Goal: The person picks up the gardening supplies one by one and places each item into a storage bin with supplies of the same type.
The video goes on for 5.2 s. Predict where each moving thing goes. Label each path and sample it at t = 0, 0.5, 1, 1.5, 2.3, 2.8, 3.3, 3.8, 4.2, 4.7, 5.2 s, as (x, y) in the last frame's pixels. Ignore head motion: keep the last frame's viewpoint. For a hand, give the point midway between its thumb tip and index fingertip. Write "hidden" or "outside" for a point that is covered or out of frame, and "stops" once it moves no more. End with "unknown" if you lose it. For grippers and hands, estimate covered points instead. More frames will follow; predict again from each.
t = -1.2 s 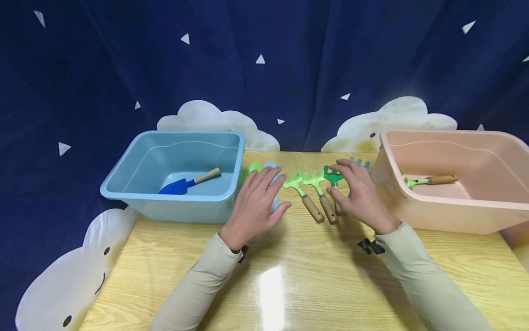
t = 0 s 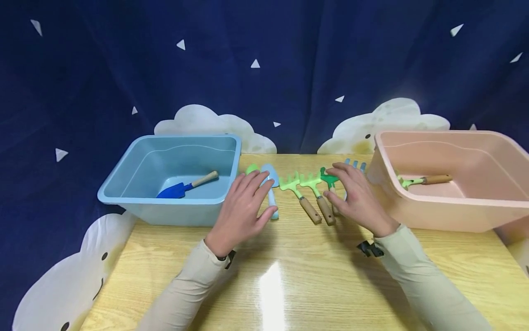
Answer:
left hand: (278, 193) (299, 187) (309, 182) (322, 183) (338, 187) (344, 190) (355, 199) (348, 201) (345, 199) (351, 191) (356, 191)
right hand: (329, 182) (346, 180) (371, 176) (397, 174) (469, 180) (489, 192) (478, 198) (481, 199) stops

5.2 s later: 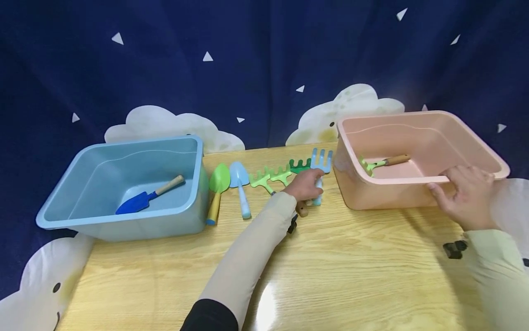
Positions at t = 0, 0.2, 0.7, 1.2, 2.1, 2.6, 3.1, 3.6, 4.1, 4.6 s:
light blue garden fork: (320, 171) (320, 171) (320, 170) (321, 173) (323, 173) (323, 169) (315, 158) (315, 144) (325, 126) (339, 113)
left hand: (325, 180) (324, 181) (323, 185) (322, 178) (326, 181) (326, 178) (316, 167) (312, 156) (320, 142) (332, 129)

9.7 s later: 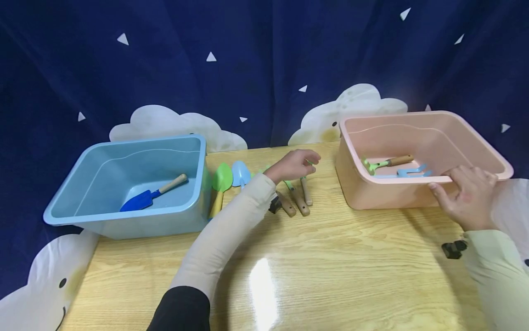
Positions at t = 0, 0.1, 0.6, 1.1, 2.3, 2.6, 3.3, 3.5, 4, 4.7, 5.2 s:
dark green rake with pale wooden handle: (304, 184) (304, 184) (304, 184) (304, 184) (304, 184) (303, 178) (302, 174) (302, 174) (302, 174) (303, 171) (307, 160)
left hand: (320, 164) (316, 166) (306, 172) (309, 175) (309, 185) (306, 182) (306, 178) (306, 175) (306, 176) (305, 175) (308, 166)

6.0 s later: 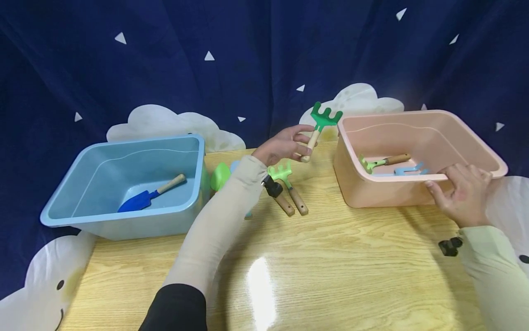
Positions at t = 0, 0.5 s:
dark green rake with pale wooden handle: (317, 131) (331, 120)
left hand: (315, 141) (328, 130)

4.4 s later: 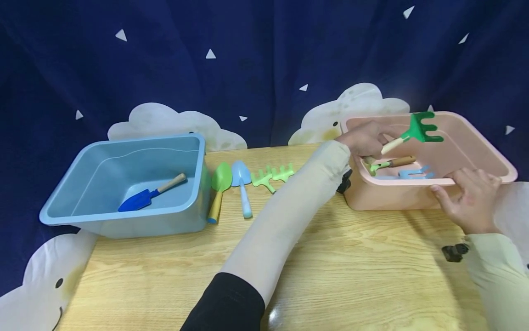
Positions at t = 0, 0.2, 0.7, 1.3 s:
dark green rake with pale wooden handle: (410, 135) (411, 136) (406, 171) (406, 171)
left hand: (392, 147) (391, 149) (386, 141) (362, 142)

